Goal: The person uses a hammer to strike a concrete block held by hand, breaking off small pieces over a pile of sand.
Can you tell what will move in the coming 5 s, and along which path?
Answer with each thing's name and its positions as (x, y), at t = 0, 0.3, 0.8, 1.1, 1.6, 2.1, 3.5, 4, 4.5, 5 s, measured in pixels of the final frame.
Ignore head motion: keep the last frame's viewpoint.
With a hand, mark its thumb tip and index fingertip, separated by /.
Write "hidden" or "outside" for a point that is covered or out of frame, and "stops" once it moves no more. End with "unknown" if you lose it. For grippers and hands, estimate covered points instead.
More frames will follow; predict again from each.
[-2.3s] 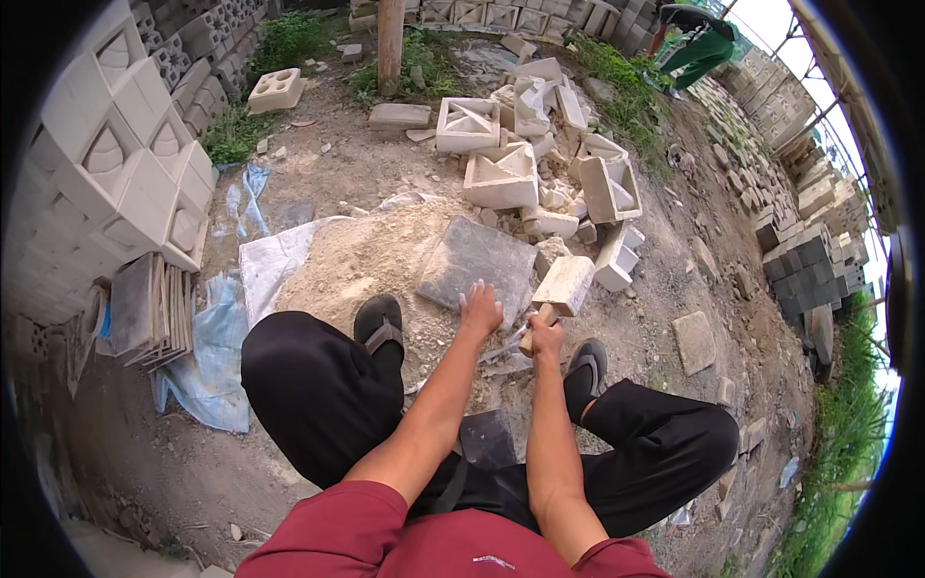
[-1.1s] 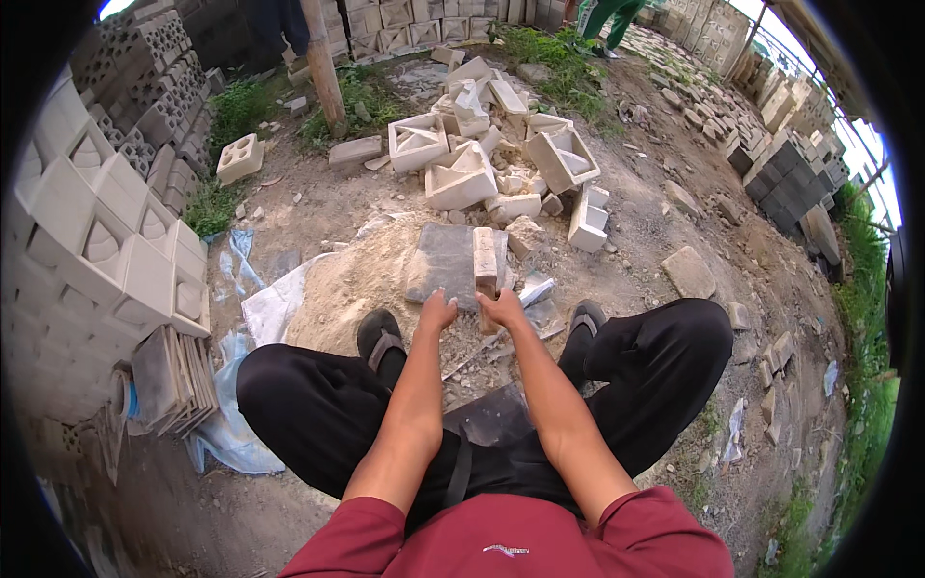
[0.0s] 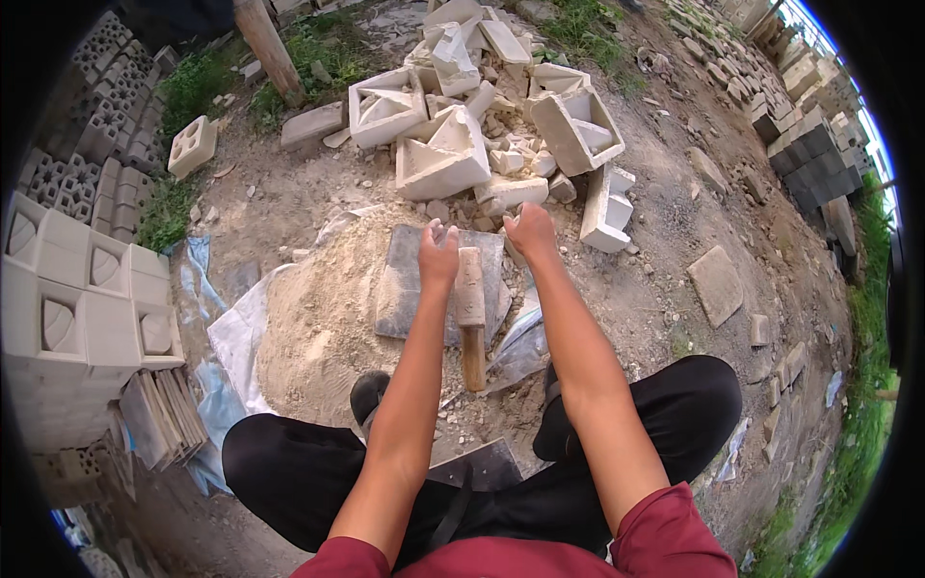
wooden mallet with block head: (471, 301) (471, 301) (471, 301) (471, 301) (487, 292) (458, 284) (480, 284) (483, 285) (479, 270) (491, 231)
small pale concrete chunk: (438, 234) (421, 235) (448, 204) (410, 262) (442, 294) (436, 299) (450, 296) stops
left hand: (453, 227)/(438, 219) (429, 228)/(424, 222) (434, 204)/(447, 207) (406, 260)/(404, 261) (443, 293)/(435, 294) (438, 299)/(426, 305) (457, 305)/(440, 297) (447, 307)/(432, 298) (453, 309)/(440, 299) (452, 308)/(440, 299)
right hand: (507, 218)/(520, 214) (492, 212)/(514, 206) (449, 230)/(456, 188) (471, 288)/(520, 273) (481, 334)/(503, 331) (469, 331)/(489, 318) (482, 331)/(507, 313) (481, 331)/(505, 315) (469, 318)/(483, 302) (474, 281)/(483, 282)

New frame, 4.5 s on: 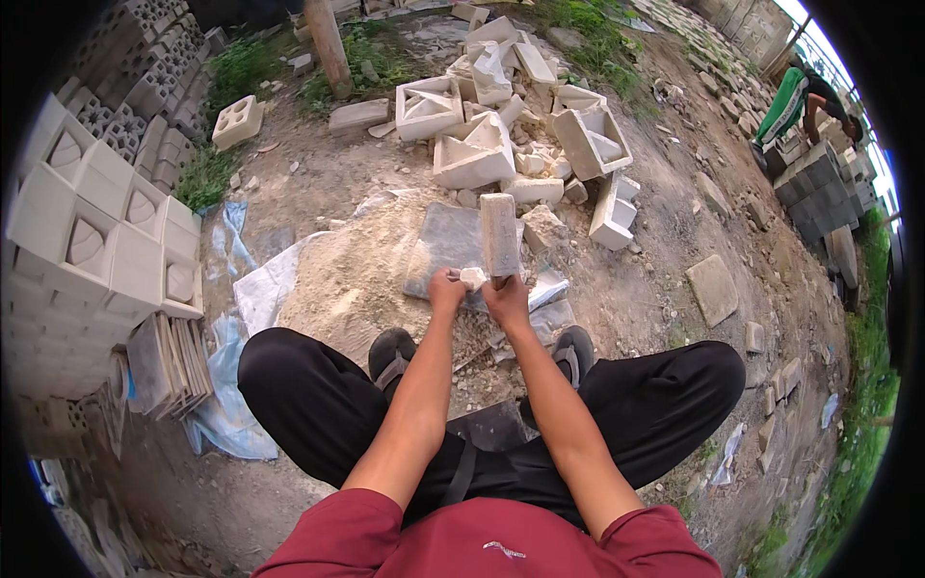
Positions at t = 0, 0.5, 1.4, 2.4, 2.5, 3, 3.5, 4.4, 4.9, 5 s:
wooden mallet with block head: (499, 243) (511, 203) (517, 229) (515, 218) (527, 215) (514, 215) (516, 226) (509, 252) (503, 247) (501, 250)
left hand: (470, 283)/(459, 274) (470, 283)/(459, 274) (480, 278)/(470, 268) (479, 279)/(469, 269) (481, 282)/(471, 272) (479, 281)/(471, 270) stops
right hand: (486, 287)/(499, 275) (494, 248)/(502, 251) (501, 277)/(513, 269) (503, 268)/(516, 261) (506, 268)/(520, 262) (507, 267)/(520, 258) (508, 275)/(519, 266) (502, 294)/(514, 284) (507, 289)/(521, 278) (510, 296)/(523, 288)

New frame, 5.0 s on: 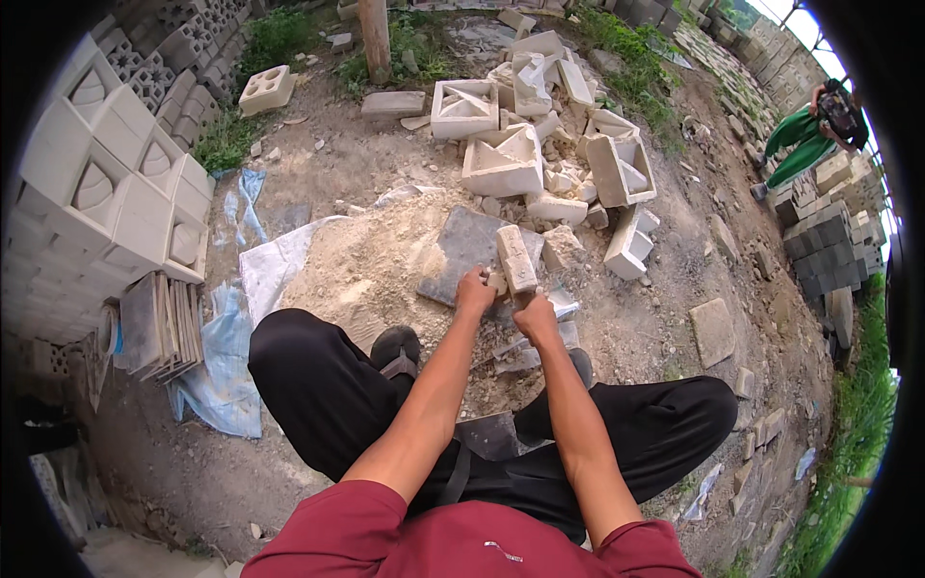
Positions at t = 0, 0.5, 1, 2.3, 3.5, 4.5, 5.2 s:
wooden mallet with block head: (517, 264) (525, 264) (517, 273) (496, 244) (483, 256) (504, 261) (495, 245)
small pale concrete chunk: (494, 282) (495, 281) (476, 281) hidden (459, 278) stops
right hand: (517, 311)/(531, 304) (516, 307)/(530, 301) (506, 310)/(522, 303) (483, 292)/(500, 288) (486, 298)/(502, 291) (493, 300)/(511, 295) (490, 287)/(504, 287)

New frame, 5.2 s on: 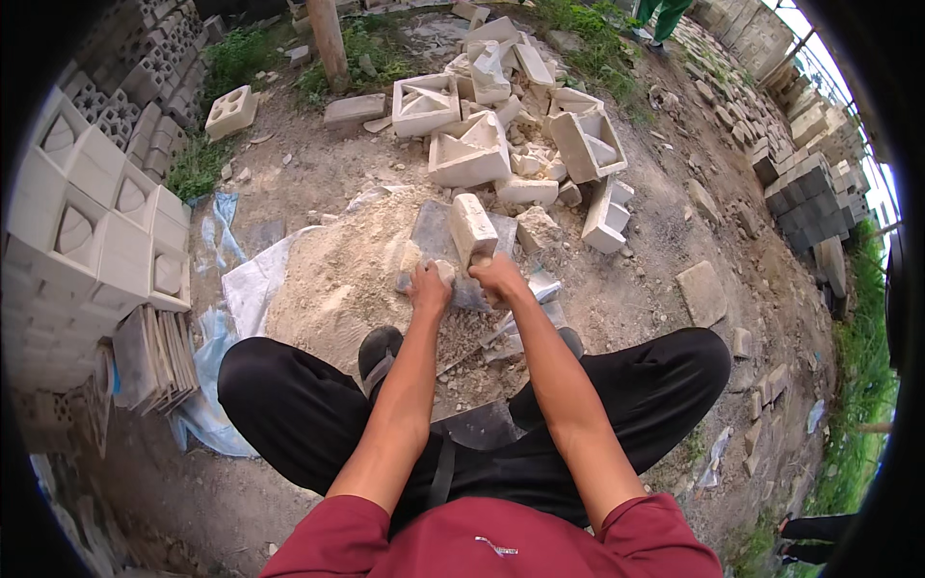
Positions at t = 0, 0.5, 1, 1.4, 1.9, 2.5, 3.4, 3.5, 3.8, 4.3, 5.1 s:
wooden mallet with block head: (473, 234) (492, 238) (490, 237) (485, 255) (491, 255) (503, 221) (503, 250) (513, 257) (507, 257) (442, 233) (472, 216)
small pale concrete chunk: (444, 270) (443, 271) (444, 272) (442, 272) (461, 268) (472, 268) (470, 263) (475, 263) (461, 269) (365, 286) (371, 286)
left hand: (448, 280)/(431, 262) (452, 276)/(432, 260) (450, 279)/(433, 264) (450, 280)/(434, 265) (460, 272)/(448, 263) (466, 272)/(456, 278) (468, 271)/(453, 266) (474, 271)/(458, 263) (465, 277)/(448, 270) (386, 282)/(372, 283) (380, 279)/(371, 285)
right hand: (472, 276)/(487, 275) (485, 276)/(501, 280) (487, 277)/(501, 282) (486, 301)/(509, 291) (488, 298)/(506, 294) (489, 271)/(502, 268) (496, 297)/(509, 295) (500, 301)/(514, 302) (488, 302)/(503, 305) (445, 289)/(461, 282) (467, 273)/(478, 270)

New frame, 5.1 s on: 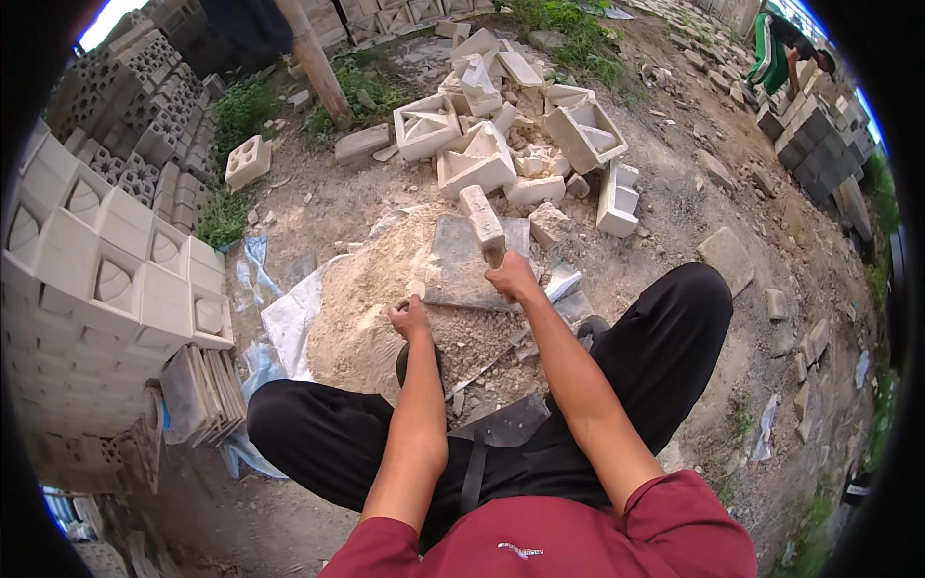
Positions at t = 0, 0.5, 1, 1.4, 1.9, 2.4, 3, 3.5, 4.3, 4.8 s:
wooden mallet with block head: (484, 224) (435, 287) (492, 260) (458, 252) (432, 282) (523, 221) (570, 279) (560, 263) (556, 255) (556, 255)
small pale concrete chunk: (403, 305) (395, 309) (403, 306) (397, 282) (383, 236) (421, 182) (498, 244) (507, 219) hidden hidden
left hand: (410, 297)/(403, 304) (403, 299)/(395, 308) (410, 301)/(401, 306) (401, 284)/(389, 289) (379, 235)/(357, 226) (418, 182)/(412, 171) (493, 237)/(494, 230) (507, 217)/(498, 214) (535, 214)/(532, 214) (534, 219)/(530, 221)
right hand: (488, 278)/(499, 275) (466, 326)/(478, 309) (489, 304)/(509, 293) (464, 304)/(480, 291) (458, 319)/(462, 309) (547, 247)/(561, 228) (592, 259)/(588, 254) (523, 217)/(537, 214) (569, 226)/(556, 213) (567, 226)/(555, 218)

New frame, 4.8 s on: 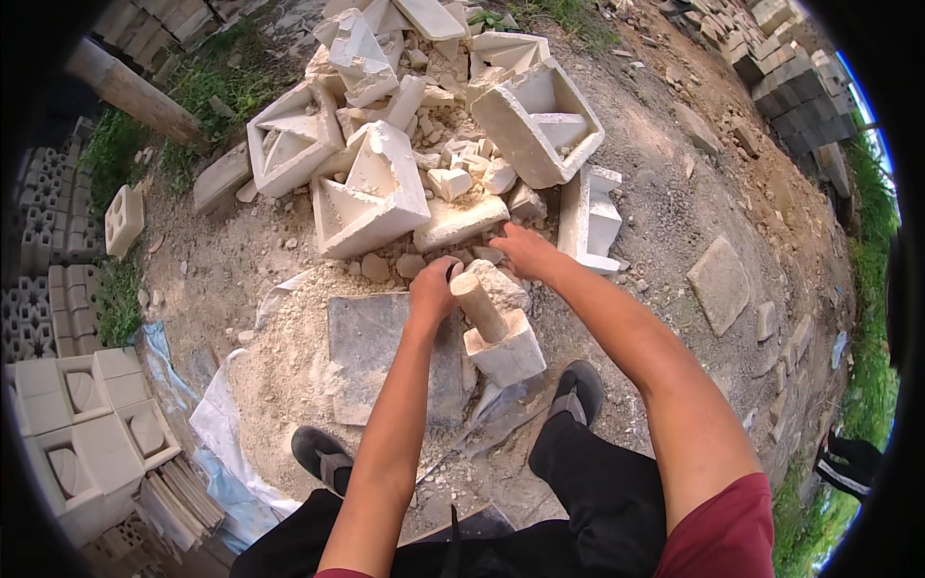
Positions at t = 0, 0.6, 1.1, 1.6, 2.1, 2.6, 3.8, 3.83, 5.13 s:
wooden mallet with block head: (499, 337) (499, 337) (499, 337) (499, 337) (499, 337) (499, 337) (532, 353) (533, 353) (423, 365)
small pale concrete chunk: hidden hidden hidden hidden (415, 237) (396, 351) hidden hidden hidden
tiny concrete fragment: hidden hidden hidden hidden (509, 224) (388, 345) hidden hidden hidden
left hand: (464, 267)/(459, 265) (463, 271)/(458, 270) (462, 269)/(460, 272) (464, 269)/(457, 272) (402, 230)/(414, 226) (374, 327)/(399, 320) (385, 340)/(389, 343) (389, 342)/(392, 347) (396, 349)/(404, 357)
right hand: (512, 259)/(494, 245) (509, 253)/(498, 247) (517, 253)/(507, 247) (525, 254)/(513, 249) (505, 239)/(502, 220) (410, 355)/(395, 319) (547, 347)/(548, 328) (554, 350)/(555, 330) (442, 392)/(475, 353)

